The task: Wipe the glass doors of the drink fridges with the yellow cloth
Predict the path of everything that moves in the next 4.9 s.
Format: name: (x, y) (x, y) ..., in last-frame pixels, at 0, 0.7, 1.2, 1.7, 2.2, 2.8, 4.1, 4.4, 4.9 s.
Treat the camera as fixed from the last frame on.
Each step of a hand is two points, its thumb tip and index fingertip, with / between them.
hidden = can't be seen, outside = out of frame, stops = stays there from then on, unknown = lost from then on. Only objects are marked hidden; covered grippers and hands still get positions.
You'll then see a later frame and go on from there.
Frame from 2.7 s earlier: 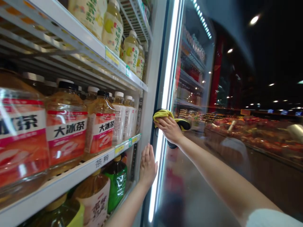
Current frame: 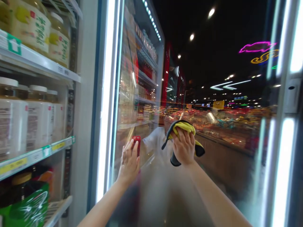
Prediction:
yellow and dark gray cloth: (183, 134) (200, 145) (211, 149) (239, 147) (250, 110) (255, 171) (251, 153) (248, 185) (238, 187)
left hand: (137, 156)/(138, 142) (165, 151)/(170, 139) (181, 153)/(190, 143) (206, 157)/(215, 147) (218, 154)/(226, 143) (219, 153)/(227, 143) (212, 161)/(221, 150) (209, 168)/(216, 156) (199, 177)/(203, 163)
right hand: (171, 142)/(168, 135) (193, 149)/(189, 143) (205, 153)/(201, 148) (231, 149)/(227, 142) (237, 116)/(235, 108) (251, 169)/(243, 159) (243, 157)/(236, 149) (245, 184)/(240, 171) (231, 186)/(224, 181)

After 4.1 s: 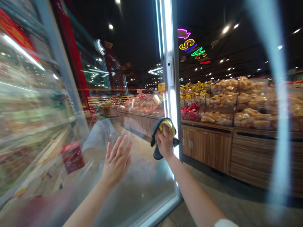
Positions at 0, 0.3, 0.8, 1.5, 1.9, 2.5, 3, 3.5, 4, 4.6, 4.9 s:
yellow and dark gray cloth: (165, 131) (167, 157) (162, 163) (149, 149) (145, 160) (107, 164) (110, 170) (77, 187) (71, 196) (28, 217) (33, 226)
left hand: (130, 155)/(132, 142) (126, 165)/(126, 152) (117, 181)/(114, 166) (95, 199)/(93, 181) (74, 216)/(73, 194) outside/(46, 211) outside outside outside outside outside
right hand: (160, 137)/(156, 131) (166, 157)/(162, 148) (157, 164)/(153, 162) (142, 159)/(139, 155) (134, 169)/(131, 167) (99, 174)/(90, 171) (96, 186)/(89, 177) (57, 209)/(49, 201) (51, 216)/(30, 216) outside outside

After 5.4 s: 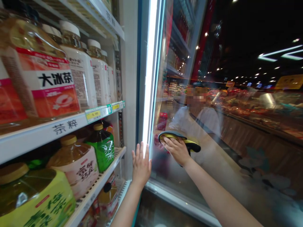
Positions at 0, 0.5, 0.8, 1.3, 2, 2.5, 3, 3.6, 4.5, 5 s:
yellow and dark gray cloth: (178, 141) (173, 128) (164, 129) (159, 95) (153, 137) (168, 140) (171, 143) (213, 145) (194, 161) (222, 157)
left hand: (148, 158)/(148, 145) (145, 160)/(145, 146) (142, 158)/(142, 144) (144, 145)/(145, 131) (137, 165)/(136, 150) (139, 172)/(139, 157) (145, 175)/(145, 160) (156, 175)/(157, 160) (175, 163)/(177, 151) (192, 167)/(194, 155)
right hand: (165, 148)/(158, 142) (161, 135)/(155, 130) (152, 137)/(147, 132) (148, 102)/(139, 96) (147, 146)/(137, 142) (157, 149)/(153, 144) (160, 154)/(155, 150) (196, 150)/(192, 141) (189, 168)/(183, 163) (210, 159)/(205, 152)

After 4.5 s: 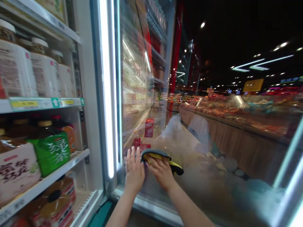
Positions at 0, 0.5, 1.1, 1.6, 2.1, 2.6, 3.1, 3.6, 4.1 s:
yellow and dark gray cloth: (160, 160) (182, 151) (206, 170) (217, 171) (242, 176) (277, 166) (274, 208) outside outside
left hand: (140, 163)/(139, 150) (157, 166)/(155, 152) (179, 178)/(184, 163) (188, 185)/(195, 172) (197, 192)/(207, 181) (203, 194)/(213, 182) (209, 198)/(221, 186) (209, 195)/(220, 184) (209, 194)/(218, 182)
right hand: (154, 167)/(149, 163) (172, 155)/(168, 148) (197, 170)/(191, 163) (209, 172)/(204, 165) (229, 179)/(225, 169) (259, 166)/(261, 155) (277, 211)/(273, 195) (293, 198)/(285, 185) (289, 188)/(281, 174)

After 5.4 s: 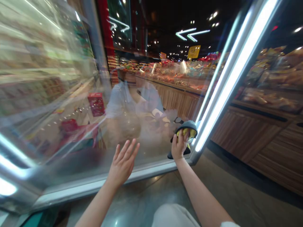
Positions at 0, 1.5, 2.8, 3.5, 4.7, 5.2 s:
yellow and dark gray cloth: (184, 134) (150, 134) (94, 157) (87, 153) (72, 182) (66, 180)
left hand: (133, 159)/(139, 146) (84, 176)/(90, 158) (56, 201)/(60, 176) (38, 224)/(36, 198) outside outside/(6, 212)
right hand: (173, 138)/(175, 131) (138, 141)/(134, 135) (90, 170)/(78, 170) (73, 170)/(62, 170) (63, 198)/(56, 201) (54, 200)/(46, 201)

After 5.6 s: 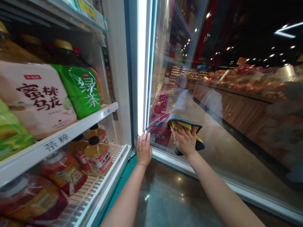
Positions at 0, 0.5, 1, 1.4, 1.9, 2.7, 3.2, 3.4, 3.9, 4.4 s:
yellow and dark gray cloth: (186, 129) (209, 138) (219, 144) (237, 142) (255, 149) (297, 163) (296, 177) (297, 179) (249, 172) (253, 173)
left hand: (147, 146)/(149, 133) (160, 139)/(163, 127) (176, 138)/(183, 128) (190, 141)/(200, 132) (206, 148)/(222, 143) (231, 159)/(251, 155) (236, 163)/(262, 160) (233, 162)/(257, 160) (217, 159)/(237, 156) (191, 158)/(205, 152)
right hand: (173, 136)/(169, 130) (195, 141)/(192, 134) (207, 149)/(201, 144) (223, 147)/(219, 141) (237, 152)/(233, 145) (283, 158)/(296, 151) (285, 170)/outside (288, 173)/outside (252, 165)/(270, 164) (251, 165)/(273, 170)

